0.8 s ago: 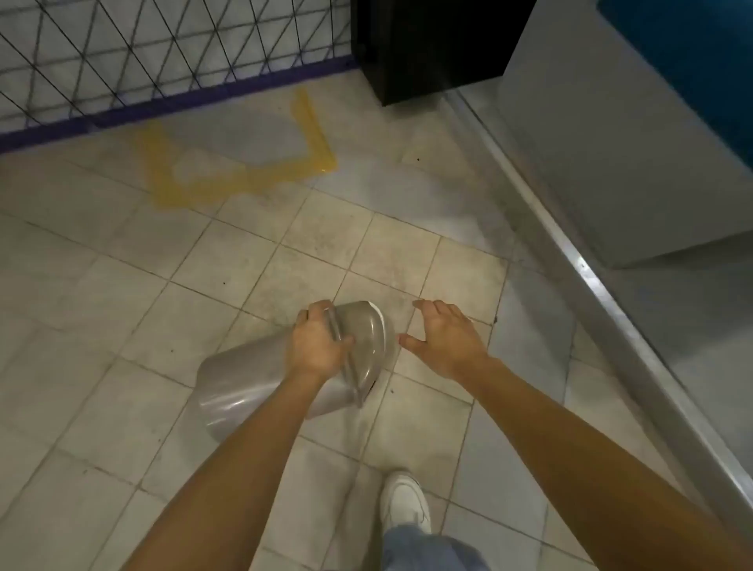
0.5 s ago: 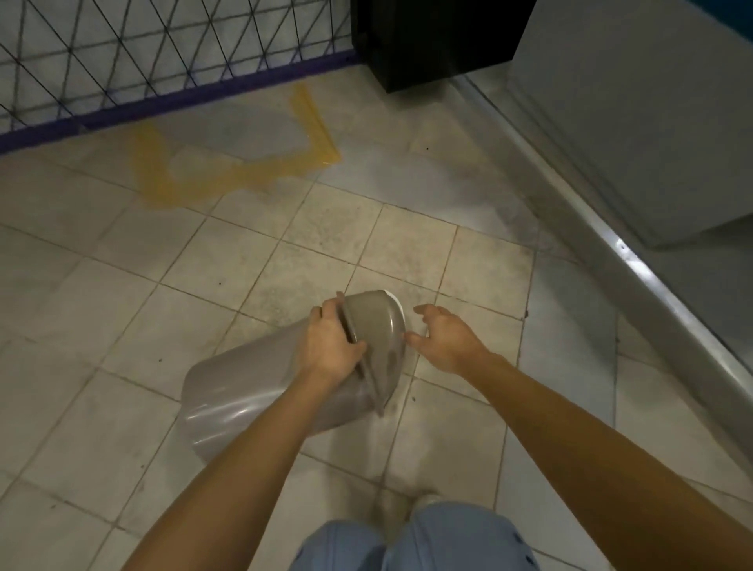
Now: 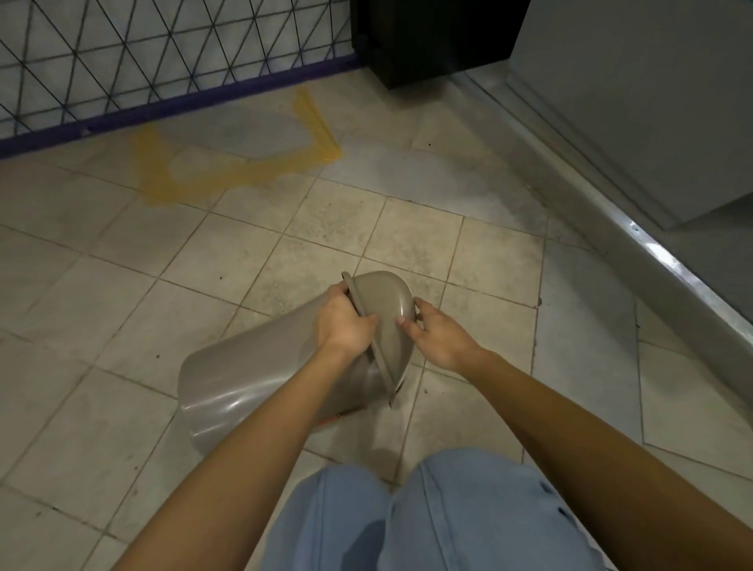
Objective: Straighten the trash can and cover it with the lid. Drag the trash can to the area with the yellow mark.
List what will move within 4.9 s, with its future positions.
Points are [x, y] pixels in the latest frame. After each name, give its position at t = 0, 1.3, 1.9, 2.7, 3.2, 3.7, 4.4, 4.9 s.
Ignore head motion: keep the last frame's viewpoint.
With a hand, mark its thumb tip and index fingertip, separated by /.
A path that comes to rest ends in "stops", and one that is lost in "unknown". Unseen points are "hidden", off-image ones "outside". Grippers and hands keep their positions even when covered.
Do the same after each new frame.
beige trash can with white swing lid: [301, 361] [316, 317] [337, 296] [326, 307] [318, 291] [303, 247] [281, 184] [259, 156]
left hand: [375, 314]/[350, 285] [282, 267]/[260, 241] [257, 283]/[255, 268] [227, 308]/[217, 278] [307, 358]/[227, 275] [297, 306]/[221, 233] [277, 237]/[209, 171] [251, 207]/[177, 138]
right hand: [398, 315]/[413, 297] [397, 335]/[405, 324] [403, 314]/[415, 288] [375, 360]/[405, 246] [365, 349]/[390, 232] [347, 296]/[365, 195] [322, 227]/[336, 141] [301, 199]/[313, 116]

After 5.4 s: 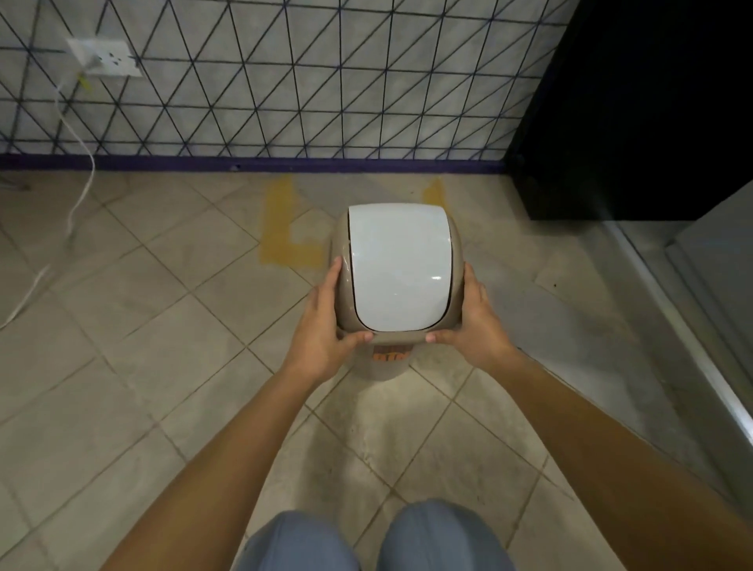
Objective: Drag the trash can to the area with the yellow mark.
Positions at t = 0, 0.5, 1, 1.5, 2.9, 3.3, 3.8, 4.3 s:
beige trash can with white swing lid: [395, 285] [394, 240] [390, 216] [376, 196] [373, 150] [369, 133] [367, 116] [367, 110]
left hand: [373, 333]/[332, 255] [376, 279]/[338, 211] [373, 253]/[329, 192] [358, 226]/[321, 186] [356, 180]/[328, 141] [351, 159]/[327, 123] [347, 139]/[321, 110] [348, 132]/[319, 108]
right hand: [423, 343]/[458, 259] [417, 288]/[452, 217] [411, 258]/[444, 206] [396, 231]/[427, 182] [392, 180]/[415, 138] [388, 159]/[407, 119] [387, 140]/[407, 104] [391, 132]/[406, 98]

